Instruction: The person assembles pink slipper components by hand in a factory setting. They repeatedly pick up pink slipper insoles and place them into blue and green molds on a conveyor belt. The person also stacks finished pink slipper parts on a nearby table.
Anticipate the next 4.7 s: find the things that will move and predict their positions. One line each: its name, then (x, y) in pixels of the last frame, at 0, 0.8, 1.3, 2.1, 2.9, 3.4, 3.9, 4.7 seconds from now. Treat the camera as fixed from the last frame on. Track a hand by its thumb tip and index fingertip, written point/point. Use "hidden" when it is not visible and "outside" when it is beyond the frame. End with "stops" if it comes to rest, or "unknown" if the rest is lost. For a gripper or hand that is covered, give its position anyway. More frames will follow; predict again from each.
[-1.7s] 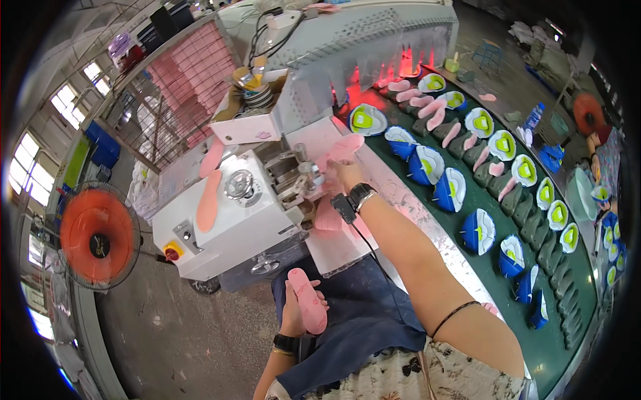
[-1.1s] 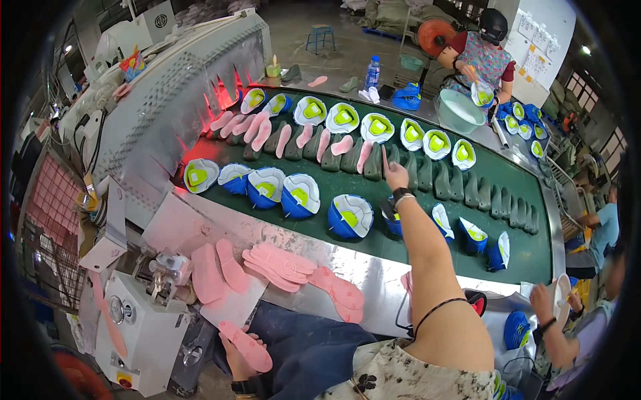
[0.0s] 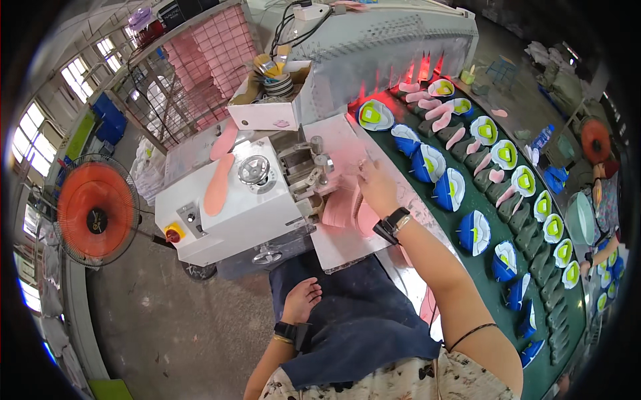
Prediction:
pink insole: (346, 170) (517, 210) (526, 217) stops
stack of pink insoles: (410, 230) (410, 230) (409, 237) (383, 243) (402, 250) (404, 245) (393, 251) (401, 242)
left hand: (308, 282)/(316, 280) (309, 273)/(316, 272) (365, 274)/(371, 276) (389, 250)/(390, 245) (384, 250)/(378, 239) (398, 252)/(400, 246) (389, 245)/(388, 238) (288, 68)/(281, 69)
right hand: (358, 178)/(364, 167) (503, 217)/(507, 217) (419, 247)/(437, 226) (392, 273)/(408, 248) (423, 258)/(398, 262) (419, 254)/(398, 256) (414, 257)/(393, 260) (428, 257)/(405, 252)

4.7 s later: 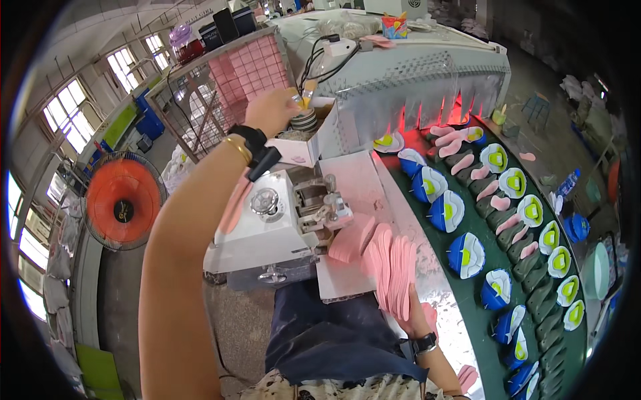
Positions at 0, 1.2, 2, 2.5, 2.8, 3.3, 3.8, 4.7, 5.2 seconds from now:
stack of pink insoles: (392, 268) (445, 298) (425, 278) (385, 271) (349, 289) (330, 304) (326, 312) (314, 343) (280, 327)
pink insole: hidden hidden hidden hidden hidden hidden (334, 321) (354, 229) (360, 205)
left hand: (295, 109)/(291, 109) (402, 231)/(400, 231) (286, 116)/(284, 114) (354, 305)/(349, 278) (351, 292)/(356, 280) (334, 304)/(338, 297) (328, 309)/(336, 306) (310, 348)/(321, 341) (274, 326)/(290, 335)
right hand: (413, 284)/(394, 278) (464, 304)/(450, 296) (442, 294)/(428, 281) (407, 290)/(391, 283) (364, 305)/(351, 305) (331, 337)/(348, 304) (330, 338)/(339, 309) (358, 236)/(367, 228) (355, 210)/(355, 214)

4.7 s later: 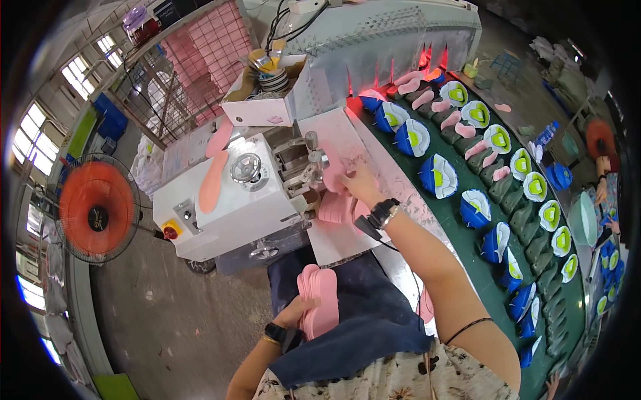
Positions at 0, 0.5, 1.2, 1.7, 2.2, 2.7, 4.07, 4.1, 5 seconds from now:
stack of pink insoles: (319, 300) (286, 295) (316, 277) (324, 275) (312, 278) (313, 289) (316, 286) (317, 287) (316, 307)
pink insole: (333, 168) (332, 147) (520, 187) (511, 182) stops
pink insole: hidden hidden hidden hidden (338, 267) (343, 177) (518, 198) stops
left hand: (318, 302)/(326, 293) (275, 291)/(293, 298) (309, 266)/(323, 271) (327, 268)/(328, 262) (314, 271)/(316, 263) (305, 281)/(315, 276) (307, 277)/(321, 278) (309, 277)/(323, 278) (313, 303)/(326, 297)
right hand: (338, 176)/(344, 168) (328, 154)/(329, 160) (502, 192)/(506, 185) (340, 285)/(342, 267) (344, 266)/(341, 260) (351, 181)/(360, 174) (445, 205)/(447, 197) (421, 215)/(419, 207) (368, 186)/(371, 172)

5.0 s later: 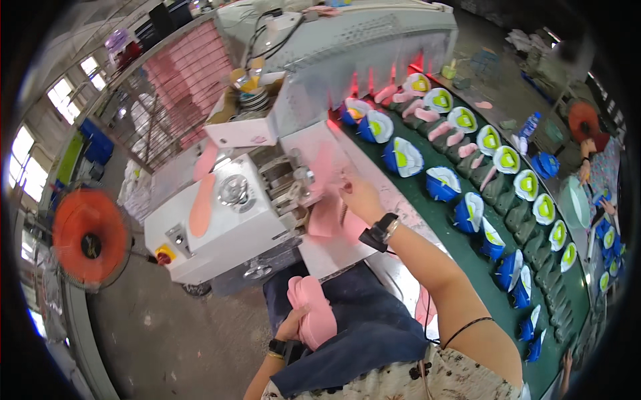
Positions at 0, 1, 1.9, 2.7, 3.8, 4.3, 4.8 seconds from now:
stack of pink insoles: (312, 311) (311, 297) (305, 303) (287, 308) (301, 291) (301, 319) (295, 317)
pink insole: (324, 168) (503, 188) (499, 181) stops
pink insole: hidden hidden (336, 223) (345, 150) (505, 197) stops
pink insole: hidden hidden hidden hidden hidden (338, 228) (329, 204)
left hand: (308, 307)/(320, 300) (305, 290)/(319, 289) (303, 297)/(307, 290) (278, 301)/(293, 298) (297, 284)/(307, 284) (298, 312)/(310, 307) (296, 333)/(293, 312)
right hand: (339, 190)/(341, 176) (498, 193)/(502, 190) (336, 219)/(342, 213) (343, 165)/(342, 166) (333, 280)/(338, 281) (340, 213)/(344, 212) (346, 195)/(350, 187)

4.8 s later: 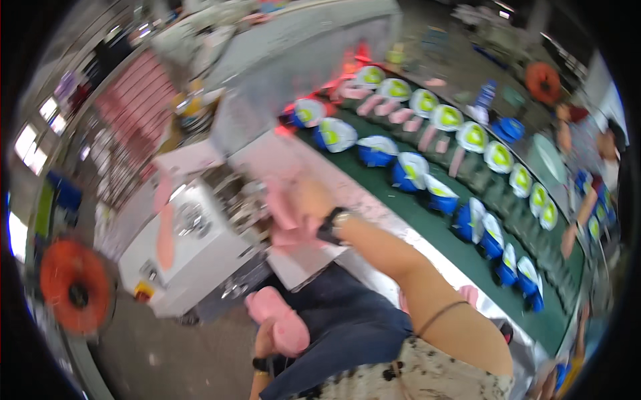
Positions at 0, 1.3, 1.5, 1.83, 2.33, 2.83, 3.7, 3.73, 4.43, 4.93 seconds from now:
stack of pink insoles: (278, 320) (289, 294) (292, 293) (288, 302) (285, 297) (289, 297) (297, 303) stops
pink insole: (280, 203) (467, 163) stops
blue shoe upper with white lining: (527, 277) (529, 277) (525, 275) (508, 269) (509, 256) (500, 254) stops
blue shoe upper with white lining: (536, 296) (536, 296) (536, 296) (536, 296) (536, 296) (528, 283) (518, 274) stops
blue shoe upper with white lining: hidden hidden hidden hidden (561, 323) (561, 323) (532, 303) (534, 303) (525, 298) (525, 298)
left hand: (283, 334)/(276, 315) (281, 283)/(291, 280) (293, 294)/(287, 280) (280, 291)/(289, 285) (272, 288)/(280, 282) (280, 289)/(295, 289) (290, 292)/(301, 289) (291, 291)/(302, 289) (304, 297)/(302, 286) (297, 304)/(301, 290)
right hand: (295, 192)/(298, 183) (528, 277)/(531, 269) (516, 289)/(518, 281) (499, 281)/(500, 273) (514, 258)/(520, 247) (522, 299)/(528, 291) (531, 304)/(537, 297) (533, 300)/(539, 292) (315, 290)/(315, 279) (314, 280)/(313, 266)

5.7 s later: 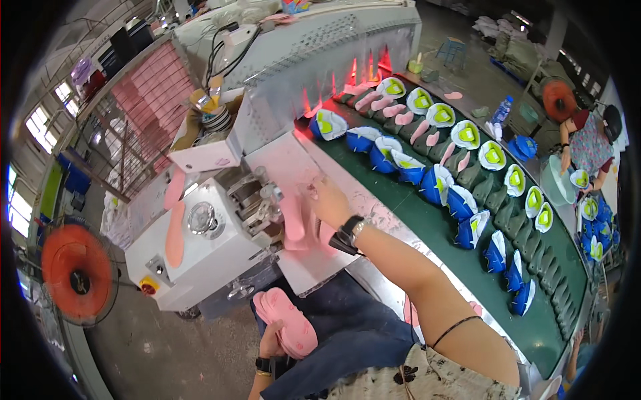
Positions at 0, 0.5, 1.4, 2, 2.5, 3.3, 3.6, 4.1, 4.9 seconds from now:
stack of pink insoles: (285, 321) (279, 317) (308, 302) (295, 321) (287, 320) (311, 307) (298, 315) (296, 326) (293, 321)
pink insole: (293, 212) (384, 151) (475, 177) stops
pink insole: hidden hidden hidden (305, 197) (347, 154) (489, 183) stops
pink insole: hidden hidden hidden hidden hidden hidden (324, 273) (302, 190) (494, 200)
left hand: (282, 323)/(292, 310) (270, 312)/(281, 307) (299, 297)/(305, 293) (291, 318)/(300, 306) (282, 319)/(291, 313) (305, 303)/(309, 297) (297, 308)/(303, 298) (293, 322)/(302, 312) (287, 309)/(300, 305)
right hand: (310, 194)/(314, 186) (384, 161)/(380, 164) (319, 280)/(324, 279) (321, 197)/(328, 186) (340, 167)/(338, 170) (332, 292)/(334, 285) (322, 270)/(324, 264) (324, 204)/(328, 188) (480, 207)/(485, 208)

